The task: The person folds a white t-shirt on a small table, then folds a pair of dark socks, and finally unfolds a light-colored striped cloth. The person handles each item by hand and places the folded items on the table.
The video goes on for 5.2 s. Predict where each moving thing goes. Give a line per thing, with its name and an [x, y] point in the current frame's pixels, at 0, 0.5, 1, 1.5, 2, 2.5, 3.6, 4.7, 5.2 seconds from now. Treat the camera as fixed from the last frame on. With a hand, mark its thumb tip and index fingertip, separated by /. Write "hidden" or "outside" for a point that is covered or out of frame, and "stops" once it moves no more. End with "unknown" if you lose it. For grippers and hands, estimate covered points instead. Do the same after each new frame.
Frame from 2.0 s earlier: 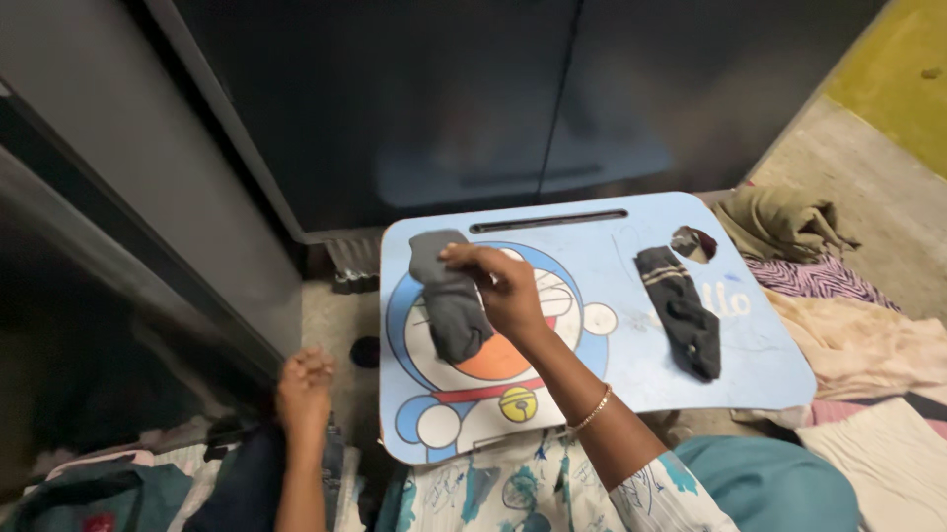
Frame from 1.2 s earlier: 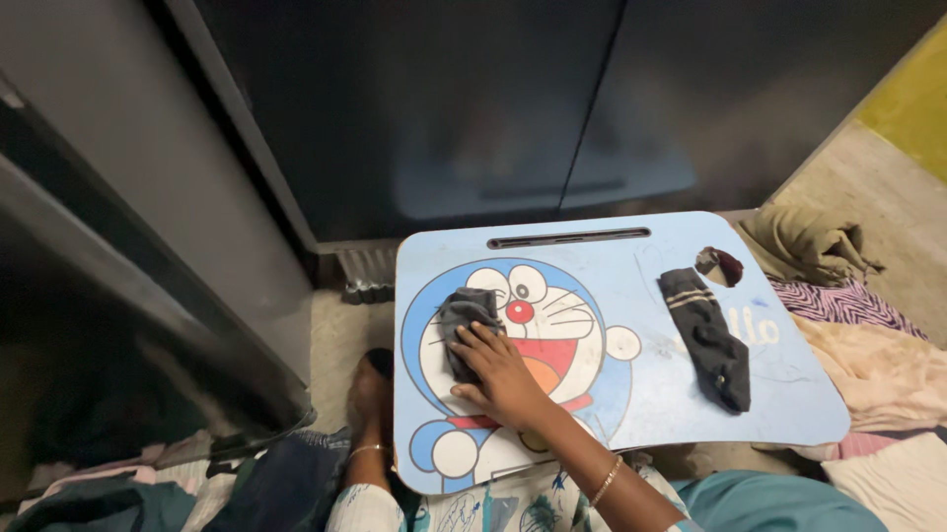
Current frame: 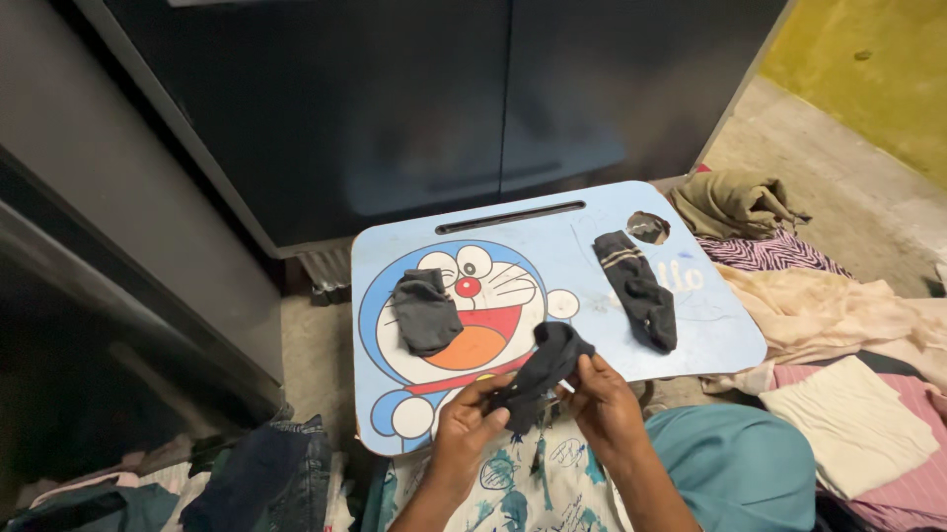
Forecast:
dark grey sock with tan stripes: [639, 291] [639, 291] [639, 291] [631, 299] [627, 293] [615, 289] [557, 290] [485, 363] [497, 388]
plain black sock: [540, 375] [548, 377] [457, 410] [404, 412] [344, 416] [323, 368] [317, 382] stops
left hand: [507, 413]/[509, 381] [518, 434]/[509, 379] [445, 385]/[460, 393] [418, 417]/[412, 394] [327, 424]/[329, 386] [322, 406]/[314, 355] [341, 384]/[289, 355] [491, 381]/[494, 353] [501, 409]/[481, 408]
right hand: [584, 358]/[567, 352] [590, 351]/[594, 346] [605, 336]/[634, 312] [616, 345]/[633, 338] [644, 340]/[657, 325] [640, 339]/[639, 321] [569, 336]/[573, 327] [497, 395]/[501, 363] [540, 410]/[528, 383]

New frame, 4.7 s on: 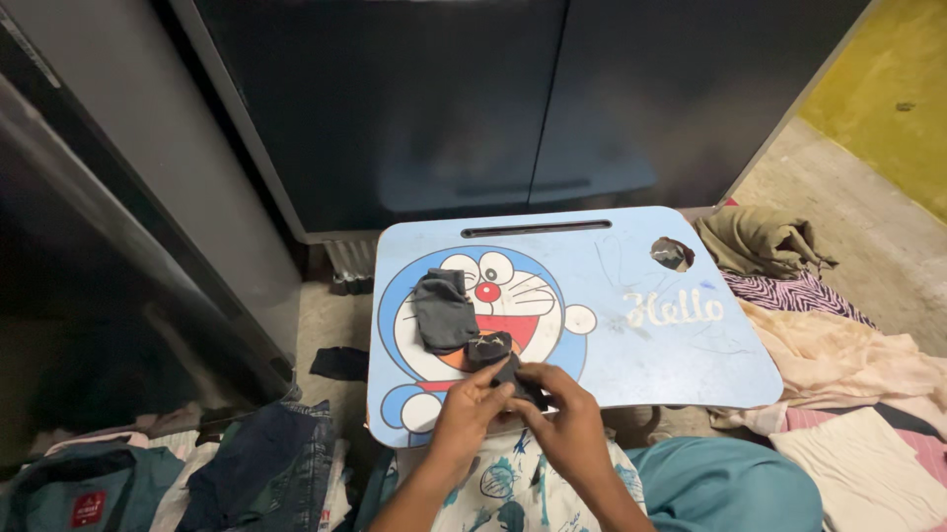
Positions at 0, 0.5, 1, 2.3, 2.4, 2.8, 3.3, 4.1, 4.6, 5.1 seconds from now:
dark grey sock with tan stripes: [503, 369] [513, 396] [518, 419] [497, 400] [515, 393] [488, 408] [624, 381] [556, 395] [531, 401] [499, 388]
left hand: [511, 387]/[515, 360] [519, 415]/[499, 412] [497, 414]/[498, 395] [486, 400]/[477, 387] [513, 424]/[498, 411] [482, 394]/[467, 371] [514, 426]/[502, 391] [534, 426]/[535, 397] [522, 420]/[521, 404] [482, 391]/[478, 365]
right hand: [517, 400]/[523, 370] [554, 422]/[545, 394] [544, 453]/[534, 433] [510, 434]/[514, 420] [528, 403]/[540, 403] [515, 460]/[507, 437] [632, 404]/[634, 384] [555, 422]/[558, 397] [546, 413]/[558, 397] [518, 437]/[518, 415]

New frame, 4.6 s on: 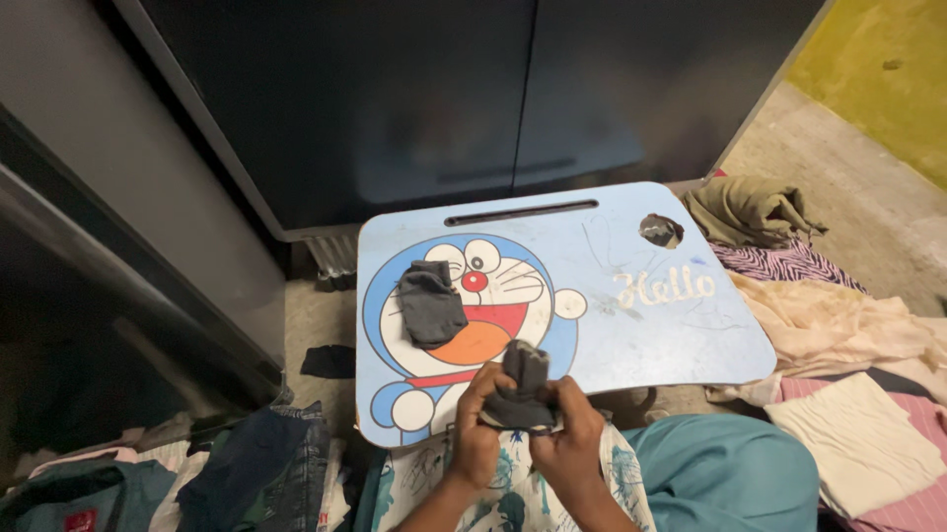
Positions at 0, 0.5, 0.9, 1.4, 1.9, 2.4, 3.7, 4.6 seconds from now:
dark grey sock with tan stripes: [522, 393] [490, 382] [527, 398] [510, 398] [524, 382] [516, 387] [575, 407] [541, 352]
left hand: [515, 413]/[513, 397] [474, 385]/[467, 359] [519, 415]/[523, 404] [481, 401]/[496, 369] [509, 376]/[529, 365] [506, 380]/[520, 378] [539, 398]/[555, 384] [481, 380]/[477, 343]
right hand: [539, 404]/[550, 387] [512, 429]/[511, 408] [550, 392]/[558, 373] [532, 424]/[524, 410] [539, 372]/[533, 360] [540, 384]/[540, 369] [586, 358]/[585, 340] [610, 321]/[608, 312]

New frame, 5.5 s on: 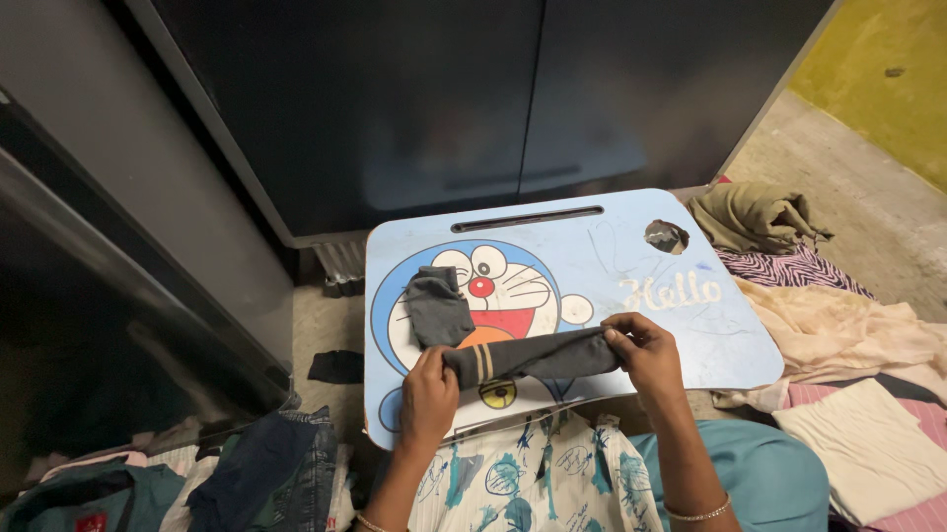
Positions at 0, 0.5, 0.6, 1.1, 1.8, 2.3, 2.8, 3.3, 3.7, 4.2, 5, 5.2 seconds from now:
dark grey sock with tan stripes: [533, 358] [564, 380] [568, 381] [539, 358] [553, 377] [560, 372] [528, 363] [532, 378] [567, 381] [548, 377] [517, 390] [507, 413]
left hand: [443, 368]/[448, 353] [498, 406]/[498, 415] [525, 432]/[501, 443] [487, 368]/[474, 359] [478, 361]/[458, 367] [496, 381]/[474, 395] [461, 360]/[449, 377] [485, 413]/[472, 427] [534, 367]/[527, 346] [520, 348]/[519, 343] [508, 371]/[501, 339] [514, 380]/[505, 342]
right hand: [608, 334]/[606, 327] [616, 329]/[613, 327] [615, 329]/[611, 327] [609, 336]/[606, 335] [630, 330]/[632, 332] [636, 338]/[647, 349] [622, 339]/[631, 336] [586, 344]/[588, 335] [574, 344]/[573, 336] [577, 344]/[580, 338] [568, 349]/[565, 341] [542, 379]/[546, 355]

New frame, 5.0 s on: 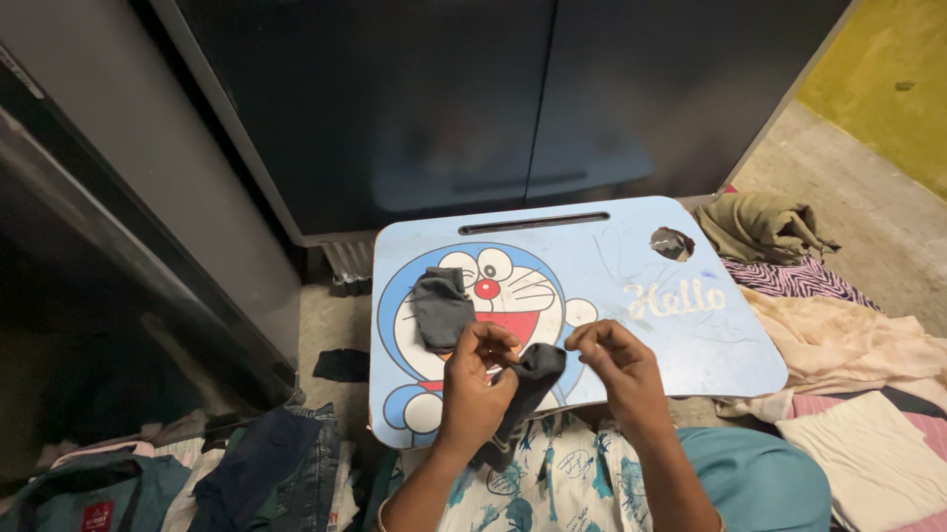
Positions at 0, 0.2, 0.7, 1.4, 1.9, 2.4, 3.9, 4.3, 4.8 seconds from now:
dark grey sock with tan stripes: [524, 390] [514, 412] [552, 424] [507, 423] [496, 422] [561, 393] [535, 376] [552, 383] [448, 295]
left hand: [515, 371]/[509, 339] [521, 380]/[513, 342] [533, 391]/[532, 374] [487, 387]/[488, 378] [468, 358]/[475, 332] [544, 444]/[549, 390] [529, 366]/[508, 329] [552, 376]/[505, 324] [438, 297]/[426, 289]
right hand: [575, 350]/[573, 343] [549, 380]/[554, 356] [559, 377]/[559, 367] [532, 403]/[529, 387] [536, 394]/[540, 388] [621, 364]/[594, 326] [567, 369]/[565, 341] [568, 361]/[559, 347] [602, 340]/[589, 328]

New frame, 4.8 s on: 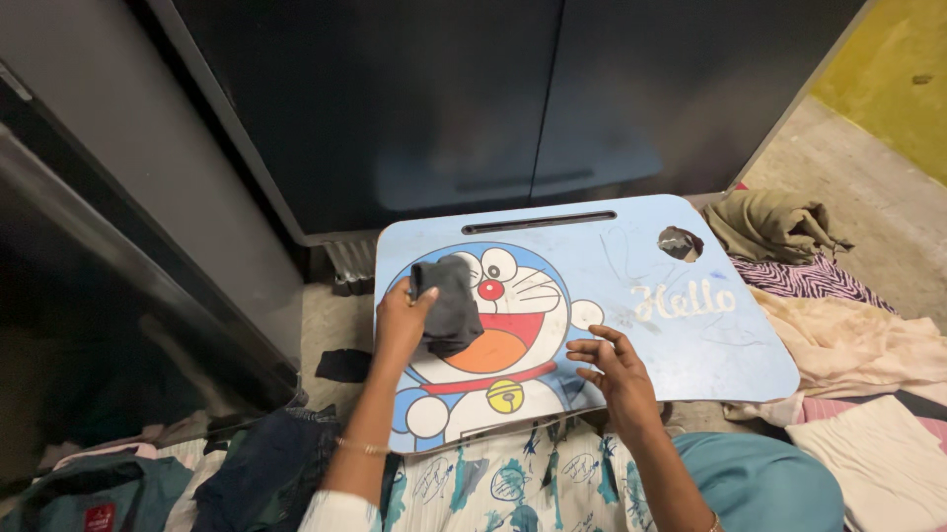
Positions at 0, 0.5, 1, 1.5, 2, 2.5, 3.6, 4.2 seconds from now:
dark grey sock with tan stripes: [447, 296] [457, 296] [455, 325] stops
cream striped cloth: [861, 344] [861, 344] [861, 344] [908, 335] [719, 325] [529, 311] [640, 229] [591, 275]
left hand: [436, 298]/[425, 290] [483, 324]/[445, 273] [626, 404]/[612, 340] [626, 407]/[613, 347] [722, 311]/[680, 240] [472, 248]/[431, 205] [312, 124]/[270, 101] [367, 279]/[347, 265]
right hand: [604, 343]/[590, 331] [613, 344]/[614, 330] [819, 351]/[827, 337] [832, 318]/[850, 317] [588, 474]/[568, 430] [840, 339]/[811, 317] outside [819, 287]/[847, 279]

